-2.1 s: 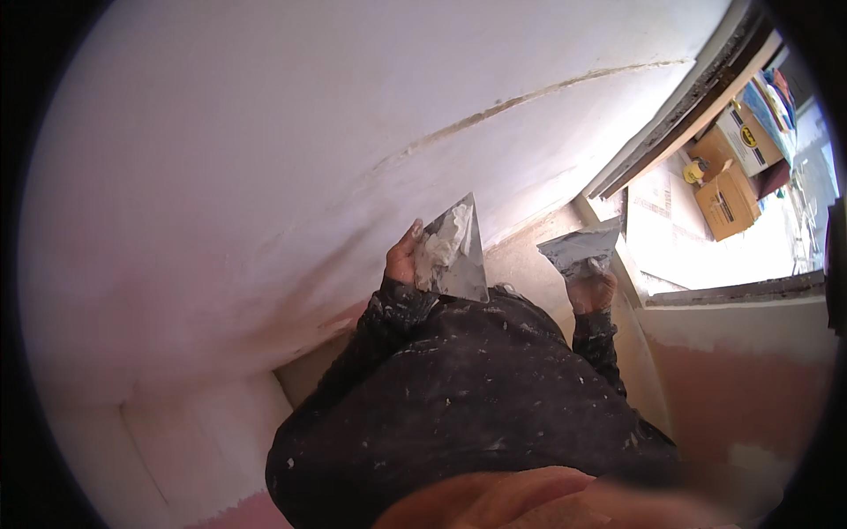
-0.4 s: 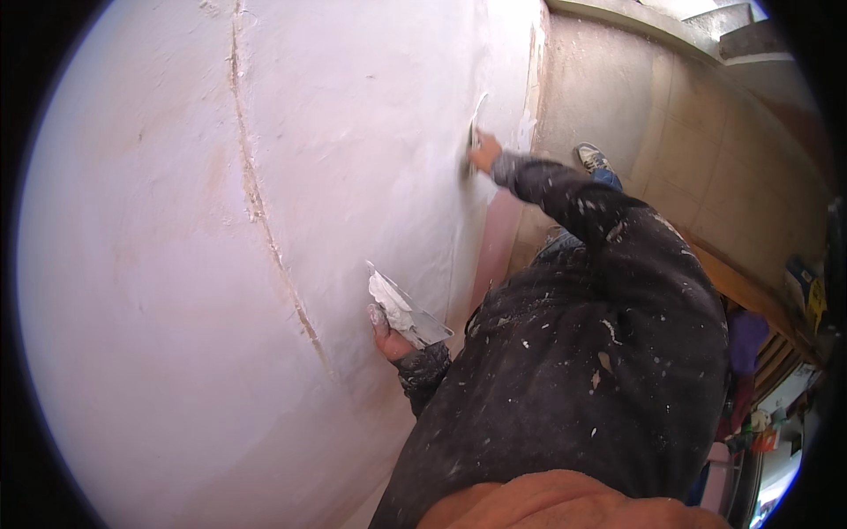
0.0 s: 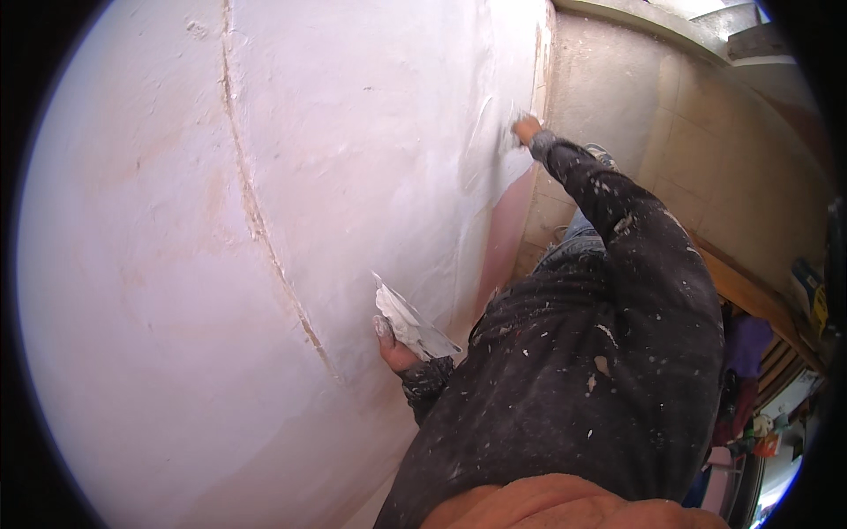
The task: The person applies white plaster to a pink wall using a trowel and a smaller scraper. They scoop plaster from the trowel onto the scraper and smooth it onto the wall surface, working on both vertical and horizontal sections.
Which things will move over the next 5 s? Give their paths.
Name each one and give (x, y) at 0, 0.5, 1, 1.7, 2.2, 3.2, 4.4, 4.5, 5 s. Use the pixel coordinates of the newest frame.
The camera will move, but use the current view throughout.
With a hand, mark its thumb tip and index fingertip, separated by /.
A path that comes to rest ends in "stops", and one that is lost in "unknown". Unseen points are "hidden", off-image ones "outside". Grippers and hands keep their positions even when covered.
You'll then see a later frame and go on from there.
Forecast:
metal trowel with plaster mound: (412, 325) (412, 331) (410, 334) (411, 340) (410, 342) (409, 345) (410, 348) (411, 349) (412, 356)
flat metal scraper: (512, 128) (520, 133) (524, 142) (488, 128) (487, 123) (517, 155) (494, 158) (507, 123) (510, 130)
left hand: (368, 326)/(394, 311) (370, 331)/(401, 318) (377, 336)/(398, 312) (381, 342)/(394, 316) (377, 342)/(395, 321) (378, 343)/(392, 322) (381, 343)/(392, 323) stops
right hand: (503, 136)/(507, 134) (519, 137)/(515, 131) (522, 152)/(519, 141) (497, 136)/(494, 118) (486, 129)/(488, 123) (517, 162)/(512, 162) (498, 172)/(491, 152) (501, 142)/(496, 128) (515, 135)/(509, 124)

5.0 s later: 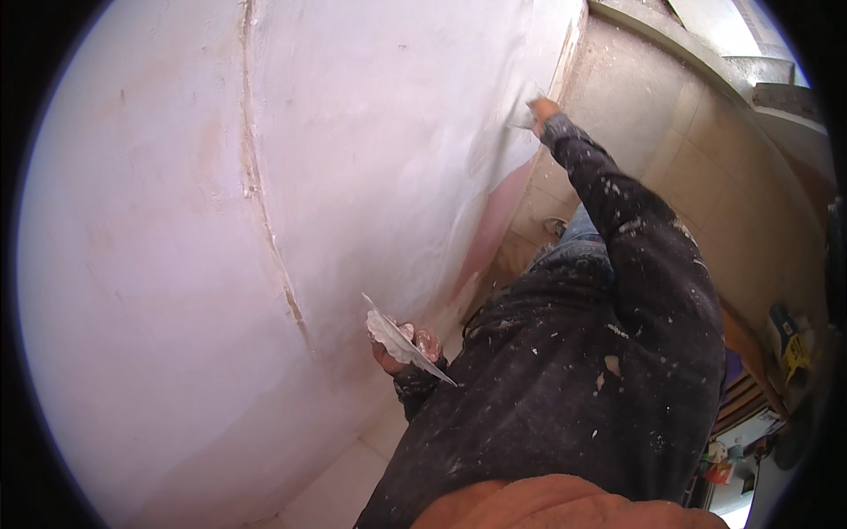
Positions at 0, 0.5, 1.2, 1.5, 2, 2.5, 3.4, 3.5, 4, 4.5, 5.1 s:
metal trowel with plaster mound: (402, 344) (397, 318) (383, 344) (383, 350) (386, 350) (392, 355) (534, 239) (550, 222) (564, 183) (572, 170) (480, 260)
flat metal scraper: (524, 111) (569, 95) (537, 115) (536, 123) (483, 158) (501, 133) (617, 169) (595, 196) (608, 94) (588, 122) (601, 139)
left hand: (370, 333)/(383, 315) (356, 319)/(371, 296) (378, 351)/(375, 328) (365, 349)/(369, 334) (368, 353)/(377, 345) (377, 355)/(380, 340) (489, 247)/(497, 222) (507, 226)/(518, 197) (521, 202)/(514, 182) (525, 164)/(539, 142) (439, 258)/(453, 235)
right hand: (529, 116)/(524, 105) (583, 91)/(570, 82) (543, 104)/(538, 107) (542, 109)/(537, 112) (481, 171)/(482, 160) (502, 147)/(500, 139) (624, 182)/(605, 160) (618, 203)/(591, 193) (626, 88)/(600, 99) (623, 113)/(598, 138) (618, 138)/(601, 131)

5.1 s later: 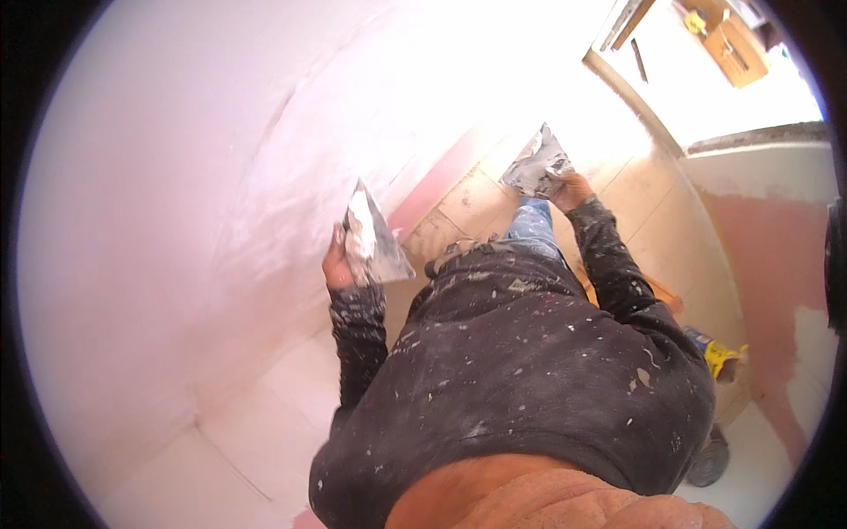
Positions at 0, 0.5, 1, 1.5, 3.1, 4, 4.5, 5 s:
metal trowel with plaster mound: (373, 241) (259, 273) (258, 273) (260, 274) (263, 280) (264, 260) (267, 264) (268, 268)
flat metal scraper: (537, 165) (461, 103) (423, 123) (451, 125) (478, 88) (501, 101) (495, 112) (506, 94)
left hand: (331, 225)/(354, 206) (233, 263)/(259, 262) (236, 261)/(265, 266) (239, 262)/(263, 263) (249, 266)/(268, 247) (249, 253)/(269, 231) (254, 255)/(271, 232) (256, 261)/(273, 240)
right hand: (555, 169)/(539, 159) (458, 104)/(459, 106) (426, 127)/(429, 118) (451, 132)/(454, 121) (460, 101)/(472, 93) (493, 104)/(494, 106) (481, 116)/(480, 111) (497, 99)/(507, 82)

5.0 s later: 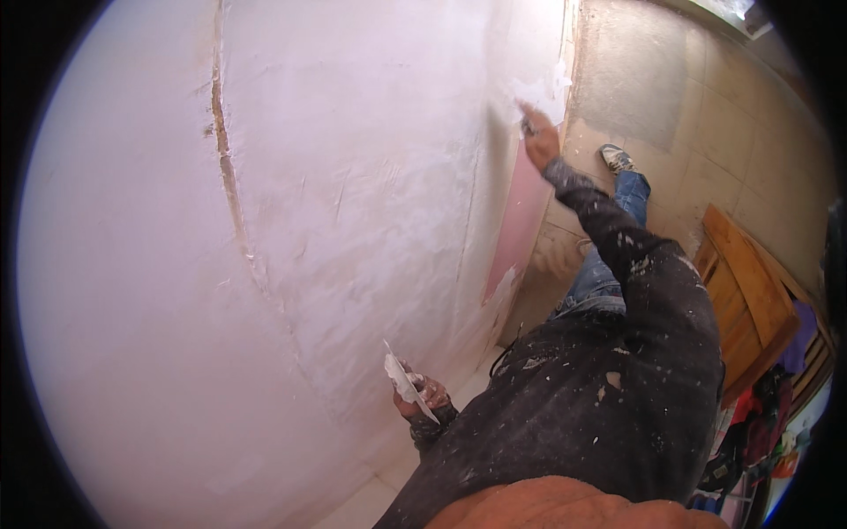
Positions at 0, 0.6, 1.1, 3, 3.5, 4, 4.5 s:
metal trowel with plaster mound: (406, 384) (413, 383) (410, 382) (418, 390) (423, 385) (419, 379) (455, 375)
flat metal scraper: (524, 114) (522, 112) (540, 112) (528, 138) (525, 129) (515, 116) (557, 71)
left hand: (394, 381)/(401, 360) (395, 378)/(401, 360) (396, 379)/(401, 358) (409, 387)/(413, 366) (411, 385)/(415, 363) (406, 378)/(408, 357) (430, 368)/(447, 354)
right hand: (521, 124)/(515, 103) (516, 118)/(515, 116) (534, 116)/(536, 119) (527, 161)/(525, 139) (525, 136)/(521, 132) (516, 126)/(511, 123) (578, 86)/(559, 87)

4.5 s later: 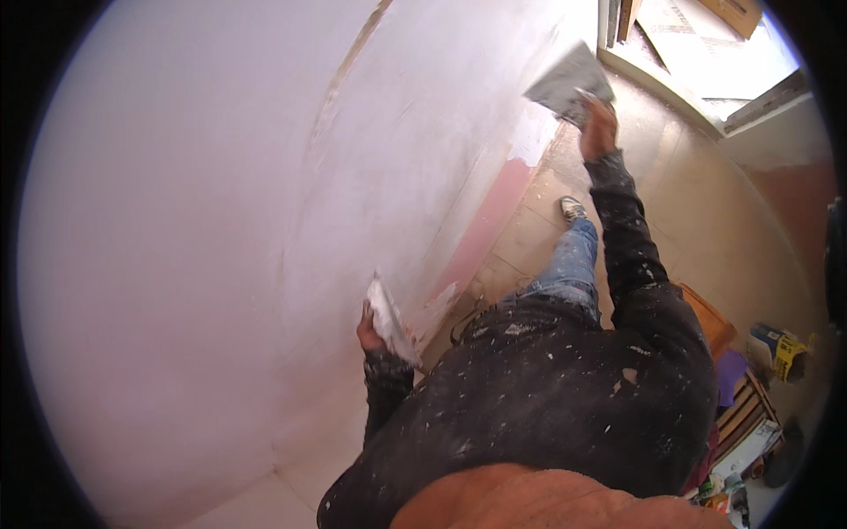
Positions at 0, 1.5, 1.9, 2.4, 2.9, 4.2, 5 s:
metal trowel with plaster mound: (389, 320) (405, 234) (420, 237) (418, 92) (432, 65) (446, 101) (461, 106)
flat metal scraper: (572, 85) (505, 220) (553, 167) (664, 72) outside (620, 38) (603, 69)
left hand: (365, 306)/(387, 296) (389, 218)/(400, 217) (409, 210)/(423, 215) (394, 61)/(409, 65) (394, 44)/(411, 33) (409, 91)/(410, 84) (433, 95)/(434, 90)
right hand: (583, 101)/(568, 97) (508, 227)/(502, 237) (557, 192)/(540, 192) (669, 99)/(645, 101) outside (622, 45)/(609, 54) (607, 76)/(600, 87)

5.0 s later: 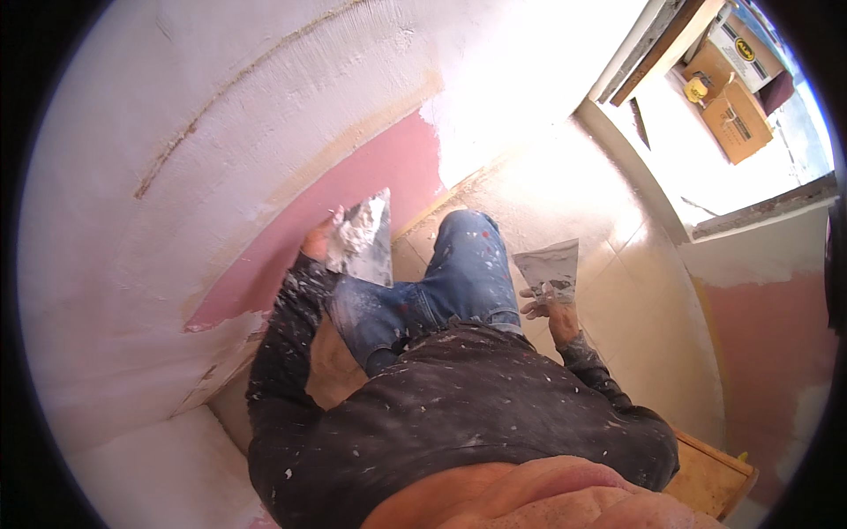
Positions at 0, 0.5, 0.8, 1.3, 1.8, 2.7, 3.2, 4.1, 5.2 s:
metal trowel with plaster mound: (363, 239) (386, 238) (391, 235) (385, 232) (398, 244) (393, 259) (398, 240) (426, 231) (423, 262)
flat metal scraper: (549, 270) (505, 218) (495, 203) (502, 205) (515, 214) (476, 217) (500, 184) (468, 237) (494, 197)
left hand: (339, 211)/(345, 202) (353, 219)/(374, 210) (353, 221)/(368, 212) (348, 227)/(347, 217) (366, 228)/(367, 221) (362, 246)/(358, 239) (354, 246)/(361, 224) (431, 291)/(403, 203) (378, 255)/(403, 239)
right hand: (549, 283)/(534, 286) (511, 233)/(491, 231) (498, 220)/(487, 219) (515, 224)/(508, 214) (526, 232)/(527, 216) (490, 225)/(482, 229) (520, 214)/(522, 195) (493, 224)/(478, 231) (533, 210)/(503, 199)

